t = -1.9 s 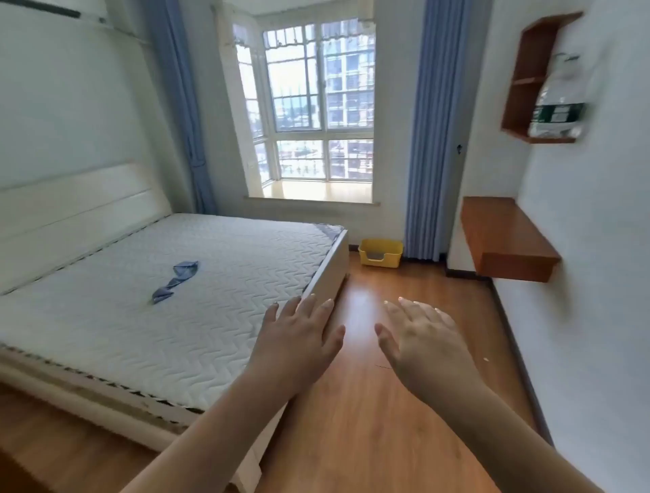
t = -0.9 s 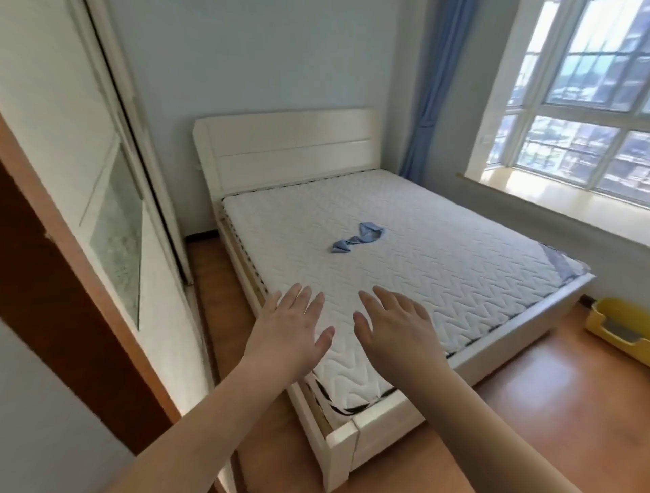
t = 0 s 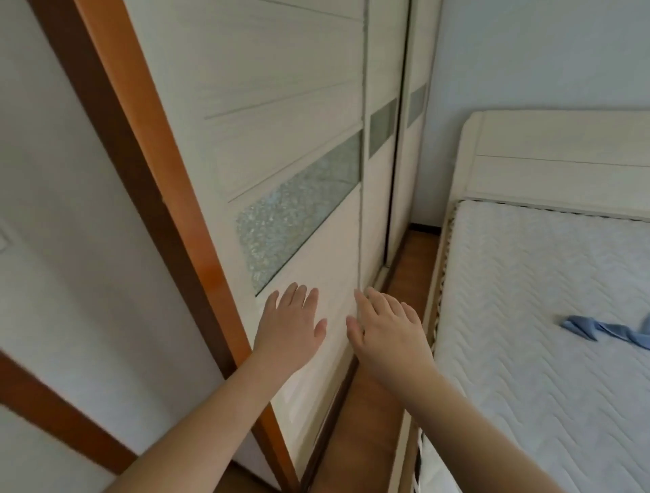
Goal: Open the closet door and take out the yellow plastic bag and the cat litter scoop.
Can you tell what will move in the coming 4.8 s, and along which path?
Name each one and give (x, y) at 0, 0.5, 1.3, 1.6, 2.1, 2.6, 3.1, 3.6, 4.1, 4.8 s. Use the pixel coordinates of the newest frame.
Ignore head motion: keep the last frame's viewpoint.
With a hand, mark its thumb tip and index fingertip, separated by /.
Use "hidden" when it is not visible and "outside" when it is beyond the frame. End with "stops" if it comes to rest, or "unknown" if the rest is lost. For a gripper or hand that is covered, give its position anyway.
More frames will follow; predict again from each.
white sliding closet door with glass strip: (303, 206) (303, 206) (319, 194) (325, 185) (327, 180) (340, 170) (355, 159) (371, 147) (328, 329) (328, 329)
left hand: (326, 313)/(315, 281) (307, 307)/(294, 275) (297, 321)/(282, 295) (300, 324)/(280, 288) (303, 314)/(288, 284) (317, 271)/(287, 245) (333, 249)/(313, 219) (342, 228)/(333, 204) (315, 247)/(309, 234) (283, 341)/(266, 318)
right hand: (350, 315)/(357, 290) (278, 254)/(277, 229) (283, 245)/(283, 213) (260, 222)/(268, 179) (238, 232)/(239, 183) (275, 209)/(280, 165) (307, 188)/(313, 150) (334, 169)/(337, 136) (324, 188)/(319, 167) (290, 293)/(273, 282)

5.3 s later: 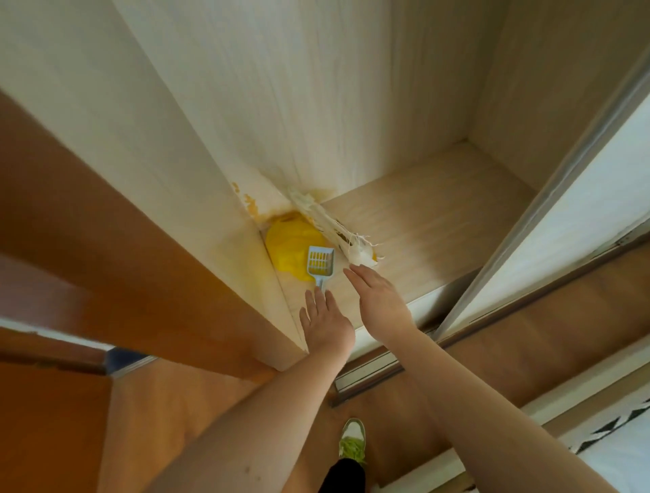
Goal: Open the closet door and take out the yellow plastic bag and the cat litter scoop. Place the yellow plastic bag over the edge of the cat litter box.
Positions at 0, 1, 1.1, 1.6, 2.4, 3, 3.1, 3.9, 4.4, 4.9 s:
yellow plastic bag: (292, 245) (292, 245) (292, 245) (292, 245) (307, 275) (356, 329) (374, 338) outside outside hidden
light blue litter scoop: (320, 266) (320, 266) (320, 266) (320, 266) (344, 297) (446, 399) (473, 421) outside outside hidden
left hand: (337, 312)/(324, 285) (311, 298)/(304, 276) (313, 297)/(306, 274) (304, 290)/(304, 266) (319, 310)/(315, 302) (354, 357)/(350, 357) (360, 373)/(357, 373) outside outside outside
right hand: (369, 299)/(349, 270) (344, 321)/(334, 296) (341, 318)/(331, 294) (321, 311)/(315, 289) (346, 330)/(350, 321) (436, 433)/(446, 455) (460, 460)/(473, 483) outside outside unknown

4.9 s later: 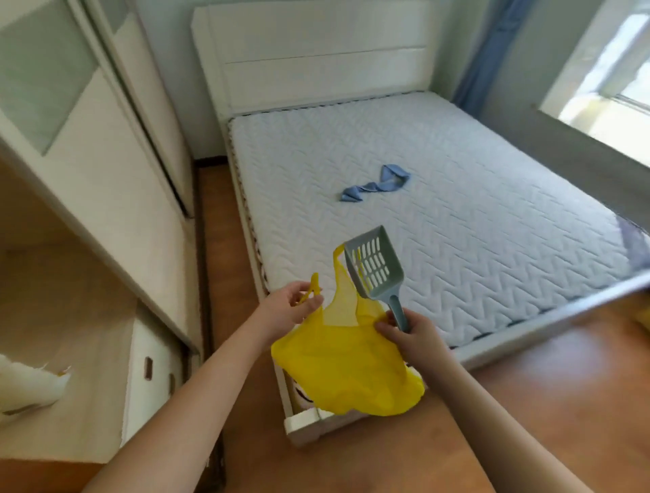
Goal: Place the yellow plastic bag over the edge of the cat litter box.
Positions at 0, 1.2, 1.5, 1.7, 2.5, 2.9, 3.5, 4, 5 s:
yellow plastic bag: (345, 364) outside outside outside outside outside outside outside outside
light blue litter scoop: (378, 272) outside outside outside outside outside outside outside outside
left hand: (327, 294)/(321, 288) outside outside outside outside outside outside outside outside
right hand: (376, 325)/(382, 325) outside outside outside outside outside outside outside outside

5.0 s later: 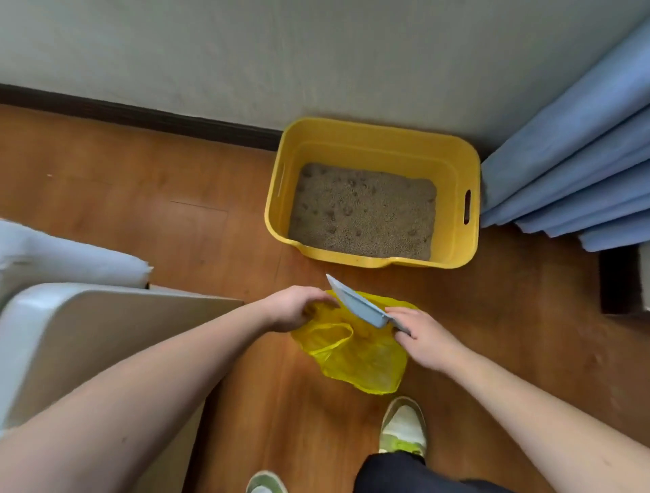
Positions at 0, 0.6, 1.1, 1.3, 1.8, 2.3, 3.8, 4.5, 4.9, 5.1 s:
yellow plastic bag: (355, 348) (330, 302) (331, 309) (334, 311) (335, 307) (320, 320) (334, 287) (330, 278) (338, 285) (340, 289)
light blue litter scoop: (364, 306) (346, 337) (332, 351) (340, 362) (348, 340) (322, 372) (360, 329) (354, 305) (367, 326) (367, 335)
left hand: (304, 315)/(333, 302) (314, 313)/(313, 276) (319, 309)/(314, 307) (305, 328)/(313, 311) (295, 309)/(295, 305) (294, 338)/(296, 309) (290, 283)/(324, 257) (292, 275)/(299, 245) (310, 299)/(308, 276) (310, 303)/(310, 275)
right hand: (393, 332)/(379, 316) (373, 338)/(375, 326) (372, 338)/(368, 327) (375, 343)/(373, 332) (393, 325)/(383, 319) (342, 337)/(333, 329) (390, 305)/(384, 306) (392, 291)/(374, 293) (409, 304)/(397, 301) (404, 305)/(397, 306)

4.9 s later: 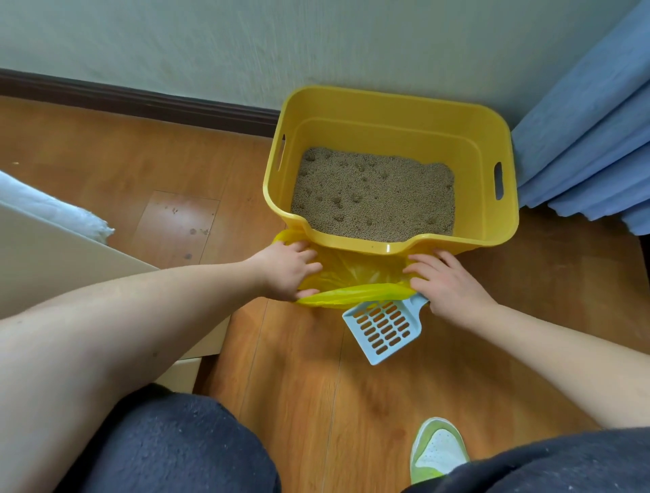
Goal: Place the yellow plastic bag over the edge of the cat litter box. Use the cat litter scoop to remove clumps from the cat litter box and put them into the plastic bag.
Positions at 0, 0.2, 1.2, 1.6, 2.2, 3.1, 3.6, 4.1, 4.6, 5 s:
yellow plastic bag: (350, 276) (354, 279) (347, 289) stops
light blue litter scoop: (387, 325) (390, 334) (433, 261) (457, 187) (464, 201) (413, 214) (374, 206) (352, 200) (381, 198) (404, 195)
large gray litter clump: hidden hidden hidden hidden hidden hidden hidden hidden (372, 193) (400, 188)
left hand: (318, 291)/(315, 267) (320, 293)/(317, 264) (343, 282)/(330, 277) (323, 219)/(343, 192) (310, 193)/(299, 160) (318, 191)/(306, 163) (318, 195)/(308, 163) (317, 203)/(309, 166) (311, 199)/(305, 173) (314, 200)/(307, 172)
right hand: (438, 296)/(423, 293) (435, 294)/(425, 298) (459, 284)/(443, 254) (471, 212)/(483, 219) (505, 190)/(511, 198) (446, 202)/(441, 207) (404, 208)/(399, 215) (382, 205)/(375, 205) (426, 203)/(413, 210) (456, 202)/(440, 207)

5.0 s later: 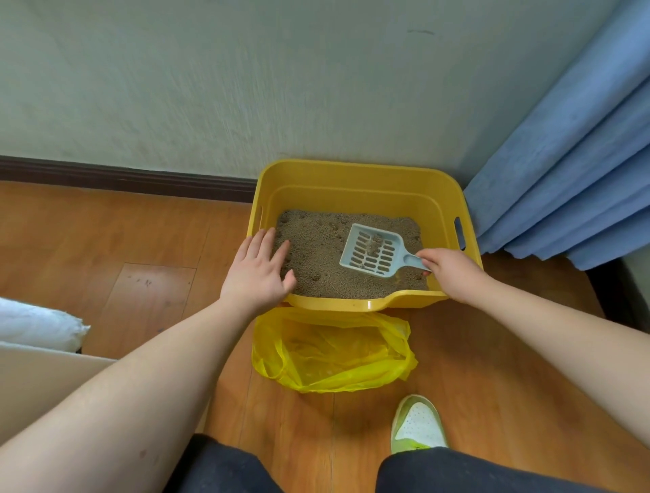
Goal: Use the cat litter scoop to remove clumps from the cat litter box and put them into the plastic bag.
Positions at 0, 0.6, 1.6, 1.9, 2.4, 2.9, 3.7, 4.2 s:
light blue litter scoop: (379, 253) (354, 317) (367, 261) (350, 276) (323, 275) (352, 259) (365, 270) (349, 324)
large gray litter clump: (374, 245) (339, 312) (330, 353) stops
small round litter clump: hidden (344, 301) (326, 368) stops
small gray litter clump: hidden hidden hidden hidden hidden hidden (353, 262) (343, 366)
right hand: (427, 258)/(412, 262) (402, 312)/(390, 310) (403, 264)/(397, 261) (375, 262)/(374, 271) (345, 270)/(344, 273) (392, 256)/(384, 257) (410, 269)/(399, 270) (401, 307)/(386, 307)

